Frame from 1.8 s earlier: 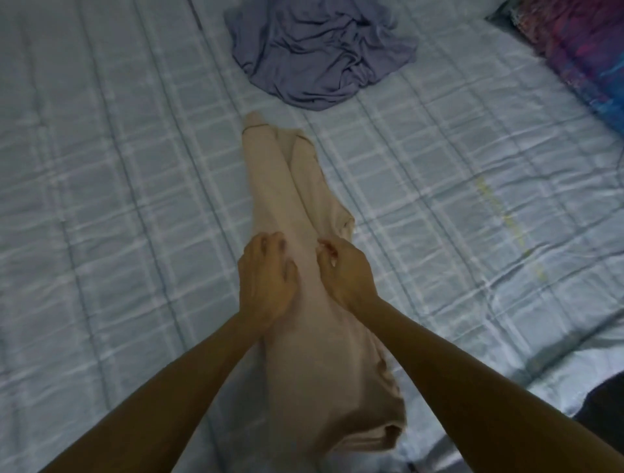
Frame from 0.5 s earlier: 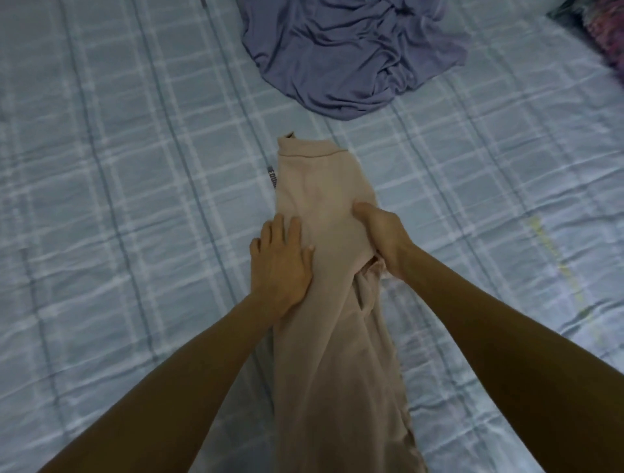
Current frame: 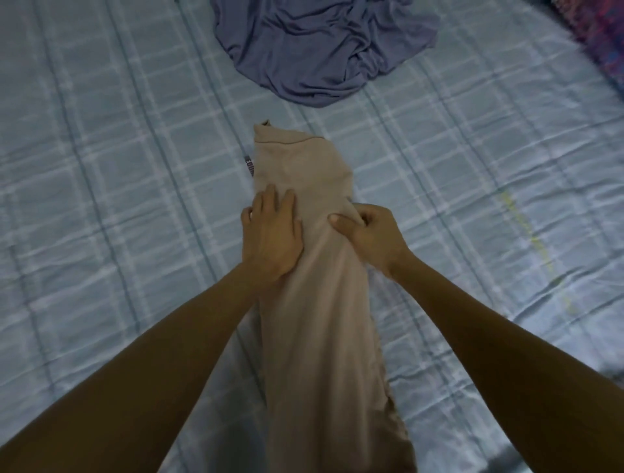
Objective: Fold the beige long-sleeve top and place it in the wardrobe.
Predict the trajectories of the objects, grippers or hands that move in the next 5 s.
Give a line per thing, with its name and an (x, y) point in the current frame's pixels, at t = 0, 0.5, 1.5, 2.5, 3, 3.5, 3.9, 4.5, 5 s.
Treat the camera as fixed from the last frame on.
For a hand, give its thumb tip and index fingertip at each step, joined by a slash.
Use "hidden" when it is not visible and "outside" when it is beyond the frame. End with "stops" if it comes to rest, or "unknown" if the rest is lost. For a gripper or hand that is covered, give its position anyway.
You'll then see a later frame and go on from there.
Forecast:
beige long-sleeve top: (317, 297) (325, 328) (318, 384) (324, 374) (329, 405) (340, 443) (345, 342) (335, 316) hidden
left hand: (298, 214)/(289, 191) (306, 296)/(295, 267) outside/(301, 450) outside/(306, 438) outside/(317, 450) (306, 433)/(304, 378) (336, 401)/(329, 335) (310, 332)/(315, 311) unknown
right hand: (331, 214)/(351, 237) (320, 297)/(322, 258) outside/(354, 439) outside/(332, 417) (350, 468)/(344, 440) (354, 397)/(360, 347) (329, 389)/(341, 322) (356, 333)/(338, 301) unknown

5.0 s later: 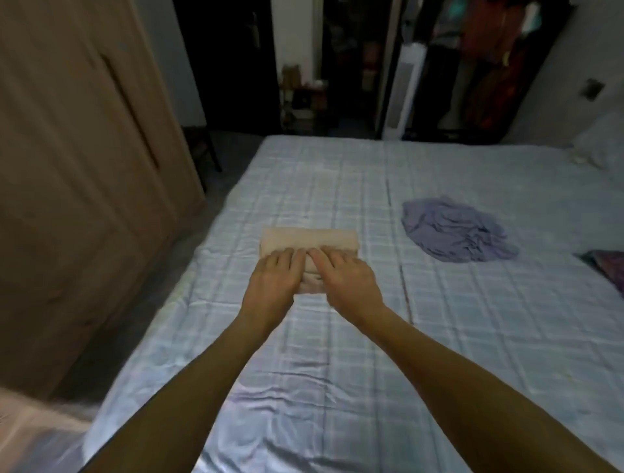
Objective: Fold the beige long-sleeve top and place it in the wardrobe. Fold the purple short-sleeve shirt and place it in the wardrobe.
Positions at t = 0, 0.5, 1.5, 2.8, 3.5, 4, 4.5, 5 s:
beige long-sleeve top: (309, 254) outside hidden hidden hidden hidden hidden hidden
left hand: (280, 284)/(297, 258) outside unknown
right hand: (331, 285)/(315, 256) outside unknown

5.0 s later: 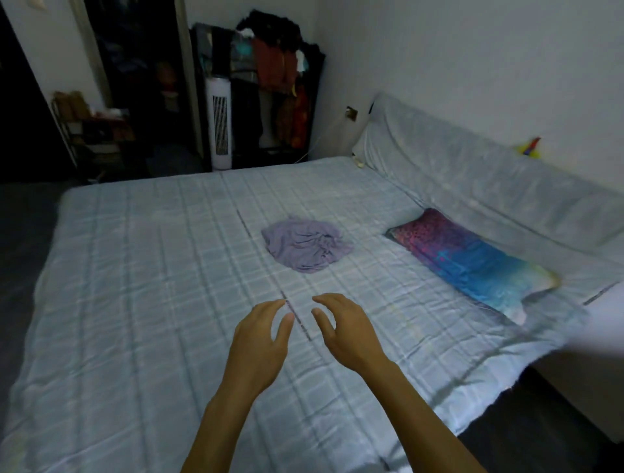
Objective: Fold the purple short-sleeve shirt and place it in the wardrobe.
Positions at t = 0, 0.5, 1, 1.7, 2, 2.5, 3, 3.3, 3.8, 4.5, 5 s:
purple short-sleeve polo shirt: (304, 244) (304, 244) (304, 244) (304, 244) (307, 243) (312, 233) (295, 197) (292, 211) (317, 209) (347, 209) (320, 201)
left hand: (291, 312)/(290, 298) (396, 248)/(381, 245) (353, 233)/(344, 232) (301, 238)/(296, 238) (285, 240)/(269, 235) (286, 214)/(291, 217) (300, 140)/(306, 145) (299, 117)/(307, 124) (269, 102)/(278, 95) (348, 109)/(344, 120) (343, 78)/(345, 95)
right hand: (312, 307)/(312, 299) (403, 244)/(393, 245) (362, 247)/(357, 244) (317, 244)/(317, 248) (302, 254)/(300, 252) (304, 229)/(302, 222) (305, 161)/(304, 146) (306, 151)/(305, 145) (356, 112)/(371, 123) (378, 139)/(365, 134) (362, 112)/(352, 111)

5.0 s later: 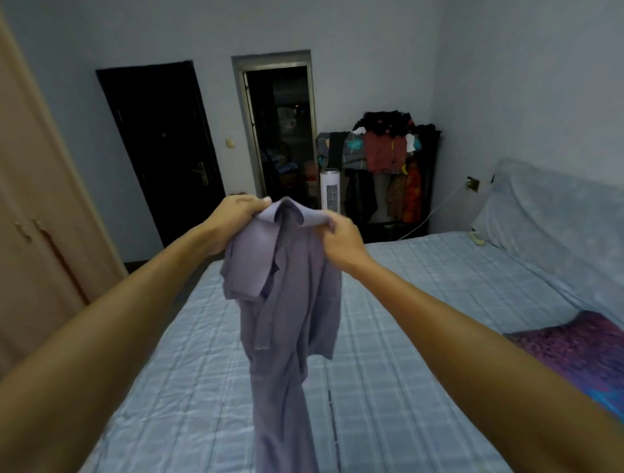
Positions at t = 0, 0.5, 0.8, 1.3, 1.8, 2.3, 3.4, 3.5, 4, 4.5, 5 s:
purple short-sleeve polo shirt: (283, 312) (312, 316) (325, 318) (338, 322) (344, 347) (364, 396) (366, 439) (363, 439) (345, 459) outside outside
left hand: (273, 199)/(276, 214) (265, 238)/(262, 257) (289, 245)/(284, 232) (282, 219)/(283, 242) (301, 268)/(302, 242) (293, 330)/(307, 304) (322, 325)/(310, 344) (324, 338)/(313, 356) (322, 361)/(319, 375) (282, 409)/(282, 412) (279, 426)/(275, 418)
right hand: (319, 222)/(309, 222) (307, 199)/(312, 223) (342, 197)/(340, 210) (381, 190)/(376, 204) (375, 216)/(377, 228) (408, 207)/(396, 223) (383, 319)/(386, 325) (376, 335)/(380, 341) (371, 367)/(376, 370) (334, 450)/(336, 438) (328, 472)/(335, 454)

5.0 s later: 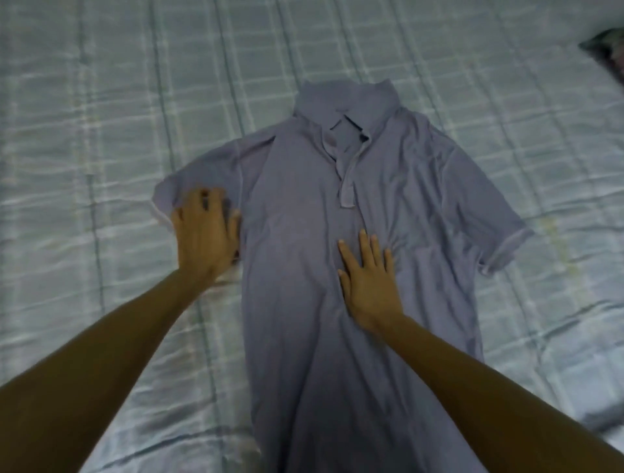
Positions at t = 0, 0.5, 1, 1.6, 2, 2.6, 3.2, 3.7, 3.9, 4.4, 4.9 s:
purple short-sleeve polo shirt: (356, 283) (361, 302) (380, 341) (391, 369) (359, 326) (355, 301) (352, 261) (348, 283) (344, 287) (379, 289) (377, 325)
left hand: (233, 210)/(222, 197) outside/(328, 421) outside/(278, 458) outside (349, 463)/(336, 425) (412, 264)/(411, 234) (451, 242)/(459, 211) (222, 192)/(204, 174) (199, 206)/(159, 197) (388, 216)/(382, 219) (308, 334)/(292, 299)
right hand: (341, 267)/(343, 238) (389, 403)/(394, 357) outside/(465, 457) outside (491, 464)/(490, 447) (494, 256)/(500, 254) (555, 201)/(547, 214) (354, 223)/(353, 232) (372, 239)/(371, 222) (438, 232)/(433, 216) (379, 306)/(384, 273)

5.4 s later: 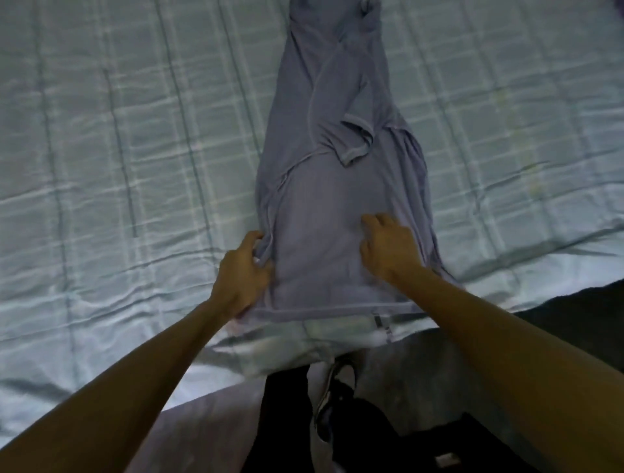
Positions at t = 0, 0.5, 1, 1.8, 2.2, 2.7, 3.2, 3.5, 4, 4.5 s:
purple short-sleeve polo shirt: (336, 166) (368, 180) (339, 180) (334, 182) (346, 187) (350, 169) (341, 176) (343, 184) (337, 168) (340, 194)
left hand: (274, 256)/(267, 232) (349, 304)/(338, 274) (310, 332)/(318, 311) (331, 318)/(333, 276) (330, 333)/(330, 325) (334, 270)/(338, 248) (334, 277)/(327, 272) (328, 213)/(324, 213) (316, 240)/(318, 224) (305, 185)/(301, 162)
right hand: (368, 242)/(368, 221) (436, 292)/(457, 277) (352, 332)/(355, 307) (363, 293)/(357, 273) (393, 338)/(380, 323) (369, 277)/(367, 250) (373, 274)/(362, 263) (394, 215)/(385, 207) (357, 244)/(350, 221) (389, 192)/(384, 163)

